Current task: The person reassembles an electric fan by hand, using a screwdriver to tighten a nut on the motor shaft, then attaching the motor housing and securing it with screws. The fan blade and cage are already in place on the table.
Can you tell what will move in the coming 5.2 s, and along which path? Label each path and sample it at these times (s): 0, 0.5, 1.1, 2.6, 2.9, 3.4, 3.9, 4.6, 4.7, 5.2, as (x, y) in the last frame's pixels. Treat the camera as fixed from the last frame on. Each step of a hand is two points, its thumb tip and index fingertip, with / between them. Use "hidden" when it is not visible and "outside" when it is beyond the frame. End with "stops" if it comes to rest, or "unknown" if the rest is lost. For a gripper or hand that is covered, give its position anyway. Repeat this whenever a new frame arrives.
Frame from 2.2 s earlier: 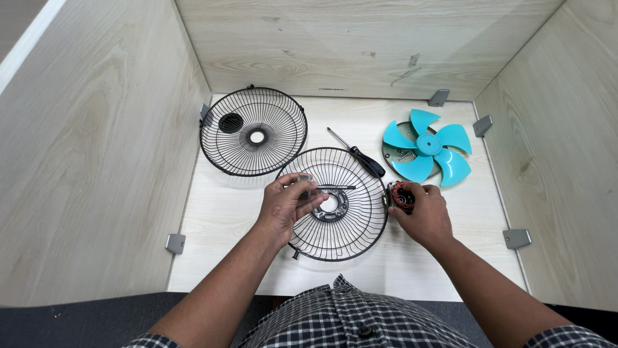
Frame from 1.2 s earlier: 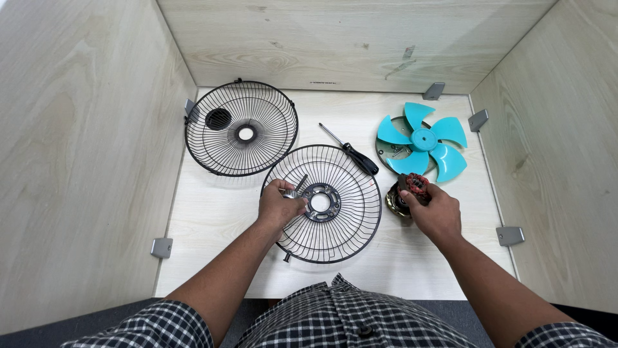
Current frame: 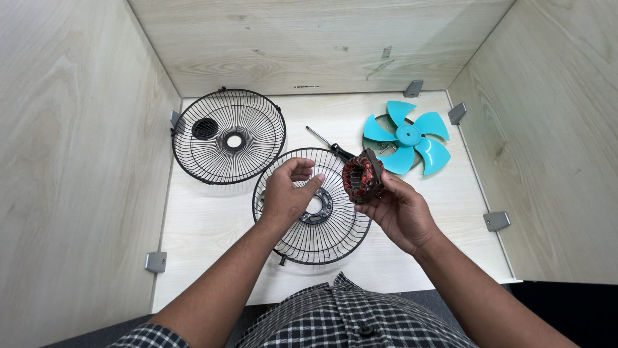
stator with red windings: (363, 178) (350, 176) (337, 172) (330, 161) (328, 159) (326, 160) (321, 159) (332, 169) (334, 171) (328, 179)
left hand: (322, 179)/(312, 167) (322, 167)/(332, 170) (314, 168)/(317, 160) (322, 173)/(315, 150) (320, 173)/(312, 149) (323, 175)/(315, 148) (319, 175)/(310, 149) (333, 194)/(327, 166) (332, 196)/(327, 169) (332, 184)/(322, 157)
right hand: (385, 172)/(361, 165) (382, 163)/(341, 164) (364, 149)/(338, 155) (349, 159)/(345, 135) (347, 163)/(340, 150) (344, 168)/(343, 155) (341, 167)/(339, 157) (352, 160)/(335, 154) (351, 161)/(337, 156) (353, 175)/(340, 157)

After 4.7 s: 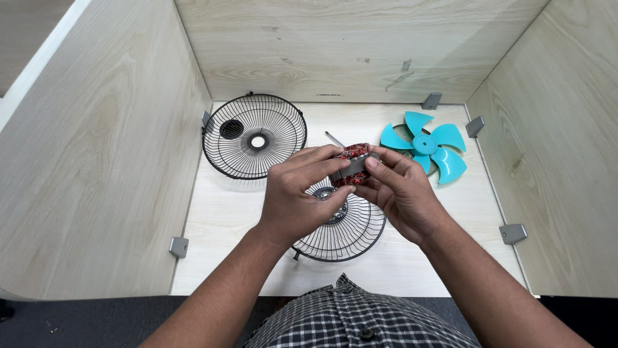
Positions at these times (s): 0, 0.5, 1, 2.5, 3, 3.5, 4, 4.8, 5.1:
stator with red windings: (352, 165) (347, 173) (347, 173) (355, 161) (359, 166) (346, 174) (357, 202) (363, 205) (353, 200)
left hand: (350, 188)/(347, 161) (351, 176)/(342, 153) (352, 179)/(346, 156) (354, 182)/(351, 133) (361, 191)/(351, 132) (353, 201)/(337, 150) (323, 227)/(307, 191) (324, 232)/(312, 201) (357, 241)/(341, 184)
right hand: (369, 156)/(356, 153) (370, 169)/(358, 154) (372, 168)/(356, 151) (352, 172)/(355, 134) (353, 177)/(361, 140) (357, 178)/(360, 144) (366, 199)/(369, 183) (370, 202)/(374, 187) (366, 195)/(366, 181)

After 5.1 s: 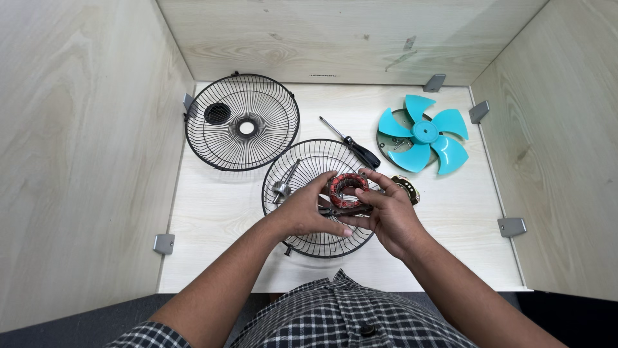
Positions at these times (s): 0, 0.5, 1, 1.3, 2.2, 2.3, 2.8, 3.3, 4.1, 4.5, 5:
stator with red windings: (348, 192) (327, 182) (310, 176) (307, 175) (313, 179) (316, 180) (315, 178) (314, 178) (314, 187) (312, 186) (319, 189)
left hand: (350, 237)/(335, 173) (336, 185)/(316, 152) (275, 153)/(321, 157) (278, 157)/(312, 146) (288, 146)/(321, 155) (293, 147)/(317, 156) (290, 144)/(315, 150) (287, 147)/(320, 156) (289, 153)/(317, 158) (285, 156)/(315, 158) (294, 156)/(317, 163)
right hand: (361, 188)/(362, 171) (343, 184)/(339, 154) (325, 181)/(325, 154) (329, 181)/(330, 166) (338, 174)/(342, 173) (340, 175)/(344, 176) (344, 170)/(344, 180) (350, 163)/(343, 177) (342, 178)/(340, 185) (343, 182)/(342, 180) (345, 181)/(343, 189)

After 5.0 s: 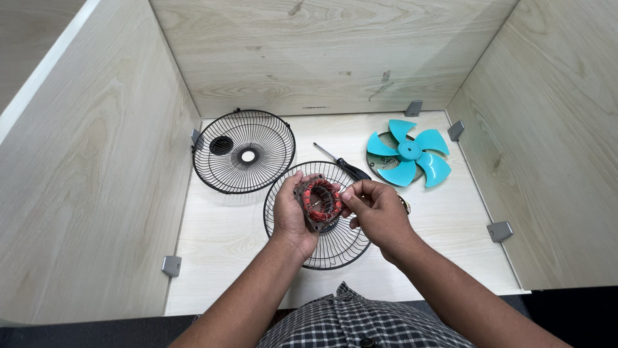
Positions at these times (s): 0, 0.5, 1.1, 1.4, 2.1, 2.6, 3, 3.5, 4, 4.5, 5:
brass-colored motor housing: (405, 206) (405, 206) (390, 199) (392, 196) (351, 157) (318, 188) (319, 198) (315, 196) (312, 197) stops
left hand: (296, 174)/(317, 180) (290, 170)/(308, 180) (311, 193)/(311, 194) (309, 190)/(311, 193) (300, 176)/(314, 185) (295, 188)/(318, 185) (292, 178)/(327, 182) (284, 165)/(323, 176) (281, 166)/(320, 177) (278, 166)/(324, 174) (274, 165)/(325, 172)
right hand: (343, 193)/(341, 201) (392, 193)/(386, 193) (405, 208)/(406, 213) (408, 206)/(408, 211) (366, 179)/(373, 179) (327, 220)/(335, 193) (323, 233)/(329, 193) (326, 232)/(321, 170) (325, 219)/(334, 181) (327, 216)/(341, 180) (320, 222)/(336, 183)

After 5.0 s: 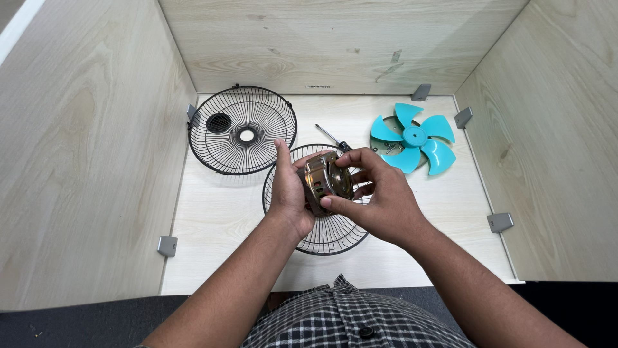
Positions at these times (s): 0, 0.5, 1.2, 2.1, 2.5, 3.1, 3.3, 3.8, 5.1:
brass-colored motor housing: (327, 182) (326, 176) (319, 178) (340, 188) (329, 208) (304, 210) (299, 206) (294, 198) (260, 155)
black wire fan grille with mounting ring: (320, 199) (320, 199) (320, 199) (320, 199) (320, 199) (319, 198) (324, 199) (343, 200) (256, 124)
left hand: (275, 145)/(328, 154) (262, 141)/(338, 143) (261, 155)/(319, 145) (327, 172)/(328, 175) (330, 206)/(318, 202) (303, 207)/(299, 208) (296, 202)/(291, 204) (291, 193)/(289, 197) (256, 149)/(255, 154)
right hand: (321, 207)/(340, 167) (315, 208)/(334, 163) (322, 189)/(334, 168) (342, 195)/(345, 187) (335, 210)/(337, 207) (364, 219)/(371, 220) (370, 221)/(369, 220) (395, 218)/(391, 217) (295, 138)/(292, 140)

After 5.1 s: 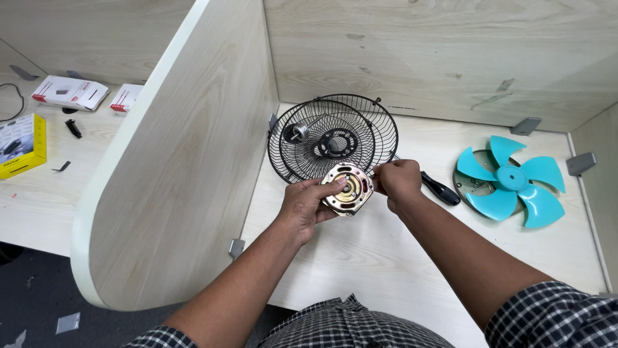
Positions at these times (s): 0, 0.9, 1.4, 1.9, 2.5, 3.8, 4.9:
brass-colored motor housing: (346, 188) (351, 188) (385, 222) (382, 231) (384, 234) (359, 232) (408, 249)
turquoise fan blade: (512, 179) (512, 179) (512, 179) (507, 181) (502, 160) (345, 151) (349, 153)
left hand: (344, 183)/(339, 184) (348, 182)/(345, 186) (385, 216)/(375, 218) (381, 224)/(373, 230) (385, 230)/(376, 232) (357, 228)/(353, 228) (405, 245)/(387, 244)
right hand: (379, 169)/(376, 171) (389, 179)/(393, 174) (481, 219)/(477, 224) (503, 217)/(496, 221) (485, 203)/(490, 207) (379, 185)/(378, 179) (422, 249)/(423, 246)

